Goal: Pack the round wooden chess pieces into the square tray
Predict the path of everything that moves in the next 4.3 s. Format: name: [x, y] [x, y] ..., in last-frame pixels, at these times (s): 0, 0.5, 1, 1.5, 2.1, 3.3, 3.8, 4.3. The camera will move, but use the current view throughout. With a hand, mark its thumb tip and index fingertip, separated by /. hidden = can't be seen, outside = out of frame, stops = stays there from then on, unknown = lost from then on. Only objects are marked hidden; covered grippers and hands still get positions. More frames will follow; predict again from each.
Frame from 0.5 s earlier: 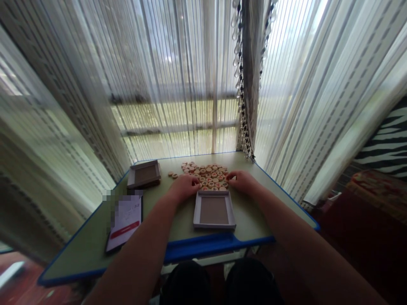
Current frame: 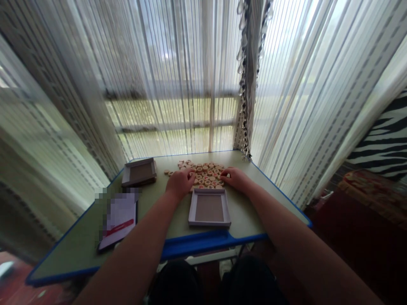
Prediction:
left hand: [195, 174]/[195, 171] [204, 189]/[208, 177] [201, 187]/[203, 187] [203, 184]/[203, 184] [202, 182]/[198, 185] [199, 179]/[193, 186] [198, 178]/[194, 185] [191, 181]/[194, 180]

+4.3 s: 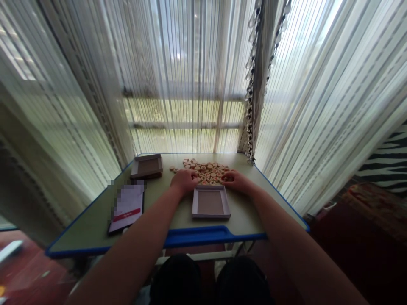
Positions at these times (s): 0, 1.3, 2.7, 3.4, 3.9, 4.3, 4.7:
right hand: [222, 183]/[221, 179] [221, 172]/[219, 177] [219, 177]/[219, 175] [223, 176]/[219, 176] [227, 173]/[223, 174] [216, 183]/[219, 183] [217, 182]/[219, 183]

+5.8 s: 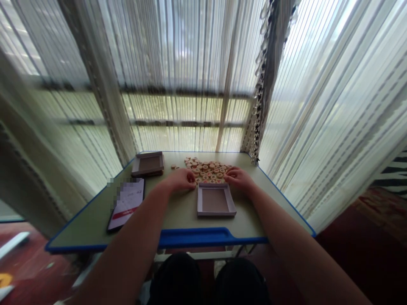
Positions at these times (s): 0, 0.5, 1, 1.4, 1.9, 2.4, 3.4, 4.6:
left hand: [195, 187]/[194, 183] [196, 177]/[194, 180] [197, 176]/[196, 176] [197, 178]/[196, 177] [195, 178]/[200, 176] [196, 178]/[200, 174] [189, 172]/[192, 164] [192, 175]/[190, 176]
right hand: [224, 176]/[224, 178] [225, 175]/[225, 179] [222, 183]/[225, 183] [222, 183]/[225, 183] [221, 183]/[224, 183] [221, 182]/[224, 183] [221, 182]/[225, 183] [230, 169]/[230, 171]

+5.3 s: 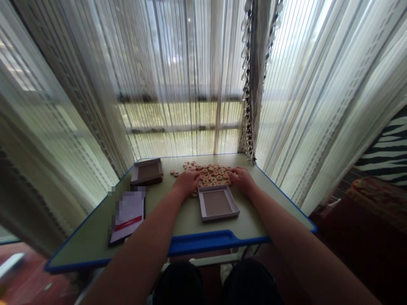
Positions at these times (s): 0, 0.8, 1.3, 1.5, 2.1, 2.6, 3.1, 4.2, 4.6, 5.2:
left hand: [201, 176]/[201, 176] [201, 179]/[202, 175] [202, 178]/[202, 176] [201, 178]/[201, 177] [189, 167]/[188, 168] [180, 160]/[187, 167] [181, 161]/[188, 169] [190, 164]/[193, 173] [192, 164]/[193, 174] [194, 166]/[194, 175]
right hand: [228, 171]/[228, 174] [229, 172]/[229, 175] [229, 172]/[229, 175] [229, 172]/[229, 175] [228, 170]/[228, 167] [213, 170]/[210, 166] [214, 173]/[213, 171] [210, 171]/[206, 167] [210, 174]/[207, 170] [211, 173]/[209, 171]

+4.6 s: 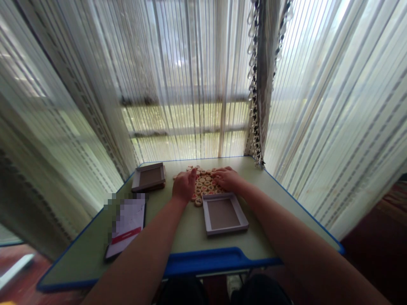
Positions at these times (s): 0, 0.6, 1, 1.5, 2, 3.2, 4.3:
left hand: [195, 171]/[197, 180] [197, 172]/[198, 181] [198, 172]/[198, 182] [198, 172]/[198, 182] [198, 172]/[198, 182] [192, 169]/[194, 179] [207, 196]/[212, 195]
right hand: [215, 180]/[212, 175] [216, 179]/[214, 177] [214, 176]/[212, 170] [218, 173]/[218, 167] [215, 177]/[212, 173] [202, 175]/[204, 171] [220, 204]/[223, 199]

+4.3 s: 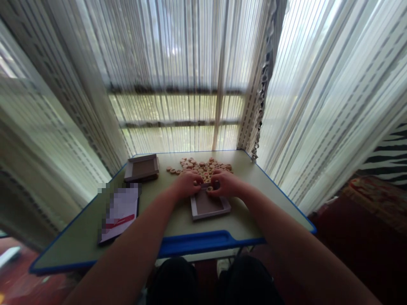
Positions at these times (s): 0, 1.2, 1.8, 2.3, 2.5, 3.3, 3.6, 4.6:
square white cardboard tray: [210, 202] [209, 197] [208, 198] [209, 194] stops
round wooden chess piece: [216, 185] [217, 183] [220, 181] [221, 179] [222, 179] [218, 179] [216, 182] [216, 182]
left hand: [199, 187]/[204, 185] [199, 181]/[204, 180] [198, 181]/[204, 180] [199, 179]/[202, 178] [199, 180]/[202, 179] [199, 179]/[201, 177] [197, 169]/[199, 164] [191, 166]/[194, 165]
right hand: [211, 193]/[214, 189] [214, 188]/[211, 185] [215, 187]/[212, 185] [216, 185]/[213, 181] [217, 184]/[214, 181] [217, 184]/[214, 181] [216, 179]/[215, 174] [214, 165]/[210, 163]

